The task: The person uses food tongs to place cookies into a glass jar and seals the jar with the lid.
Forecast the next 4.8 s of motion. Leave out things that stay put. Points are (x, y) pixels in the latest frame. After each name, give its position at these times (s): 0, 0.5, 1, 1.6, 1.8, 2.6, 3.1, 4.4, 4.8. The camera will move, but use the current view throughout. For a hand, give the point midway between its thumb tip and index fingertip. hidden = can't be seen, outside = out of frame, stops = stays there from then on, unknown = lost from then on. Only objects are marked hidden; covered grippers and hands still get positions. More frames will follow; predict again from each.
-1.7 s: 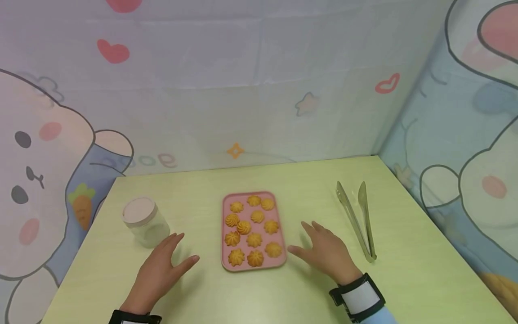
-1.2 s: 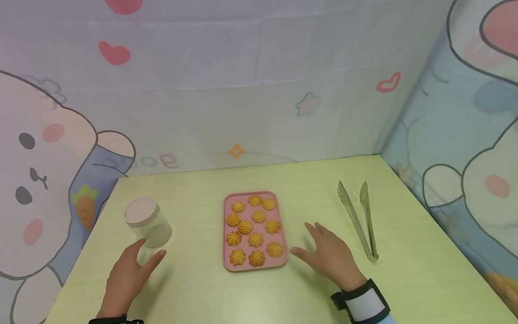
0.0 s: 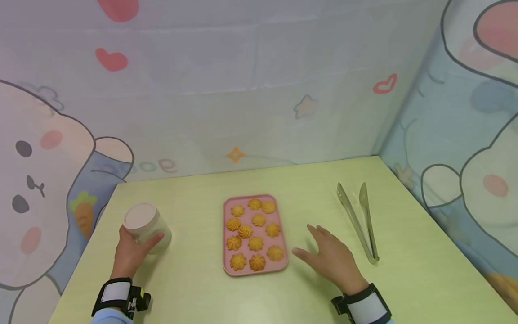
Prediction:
clear glass jar: (150, 231) (157, 230) (175, 223) (212, 219) (223, 220) (246, 233) (253, 244) stops
round white jar lid: (140, 217) (149, 215) (173, 210) (216, 206) (230, 210) (255, 225) (267, 239) stops
left hand: (161, 220) (170, 219) (188, 214) (223, 212) (233, 215) (256, 228) (269, 239) stops

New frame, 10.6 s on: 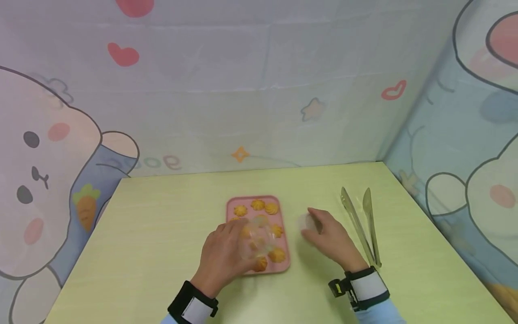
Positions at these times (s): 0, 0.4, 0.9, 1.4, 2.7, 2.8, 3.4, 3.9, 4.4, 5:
clear glass jar: (256, 238) (252, 236) (238, 229) (216, 220) (199, 224) stops
round white jar lid: (308, 225) (319, 233) (325, 239) stops
left hand: (262, 236) (257, 232) (244, 223) (227, 217) (212, 219) stops
right hand: (310, 215) (319, 220) (323, 227) (321, 223) (329, 217) (331, 217) (355, 214) (364, 235) (366, 237) (373, 233)

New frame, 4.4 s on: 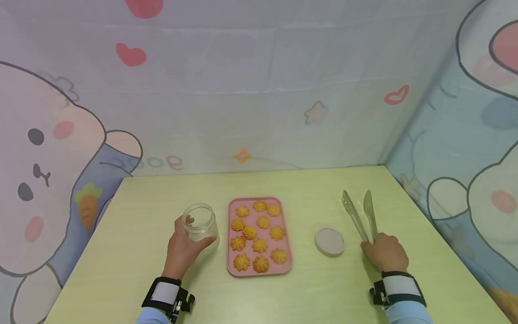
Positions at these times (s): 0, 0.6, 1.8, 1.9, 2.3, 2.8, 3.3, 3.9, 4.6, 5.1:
metal food tongs: (365, 229) (366, 226) (345, 213) (340, 213) (321, 219) (308, 229) (302, 234) (298, 235) (295, 236) (294, 237)
right hand: (368, 239) (375, 236) (352, 224) (348, 225) (331, 228) (321, 234) (316, 239) (312, 241) (309, 242) (308, 246)

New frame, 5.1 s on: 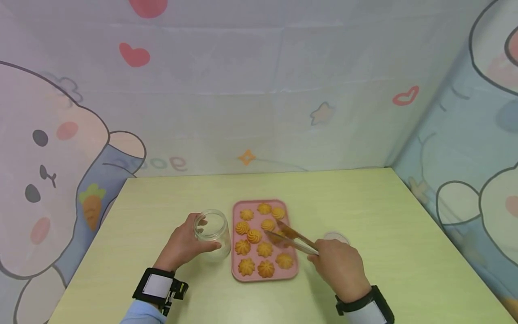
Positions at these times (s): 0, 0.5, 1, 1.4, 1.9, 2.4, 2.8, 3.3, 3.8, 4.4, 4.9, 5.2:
metal food tongs: (300, 242) (302, 240) (298, 231) (281, 223) (256, 219) (239, 224) (255, 213) (279, 214) (285, 224) (286, 230) stops
golden swirl cookie: (282, 237) (283, 235) (276, 222) (258, 213) (231, 208) (213, 219) (220, 240) stops
right hand: (315, 251) (317, 248) (314, 240) (299, 232) (279, 231) (263, 233) (276, 225) (296, 223) (302, 235) (301, 241) stops

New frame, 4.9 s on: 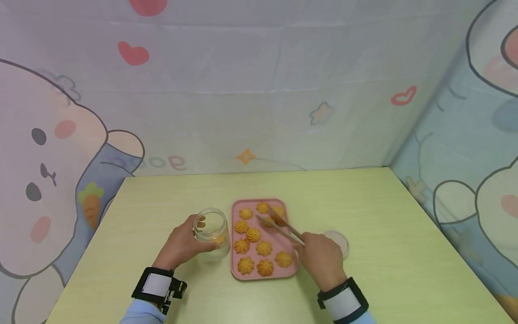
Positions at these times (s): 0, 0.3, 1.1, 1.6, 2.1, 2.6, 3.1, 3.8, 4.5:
metal food tongs: (287, 229) (287, 230) (288, 231) (287, 227) (274, 218) (247, 220) (240, 222) (261, 214) (273, 227)
golden swirl cookie: (270, 222) (271, 222) (271, 223) (268, 217) (252, 206) (220, 210) (213, 229) (213, 239) (213, 239)
right hand: (301, 240) (301, 240) (301, 239) (300, 236) (290, 227) (270, 231) (262, 233) (280, 224) (292, 239)

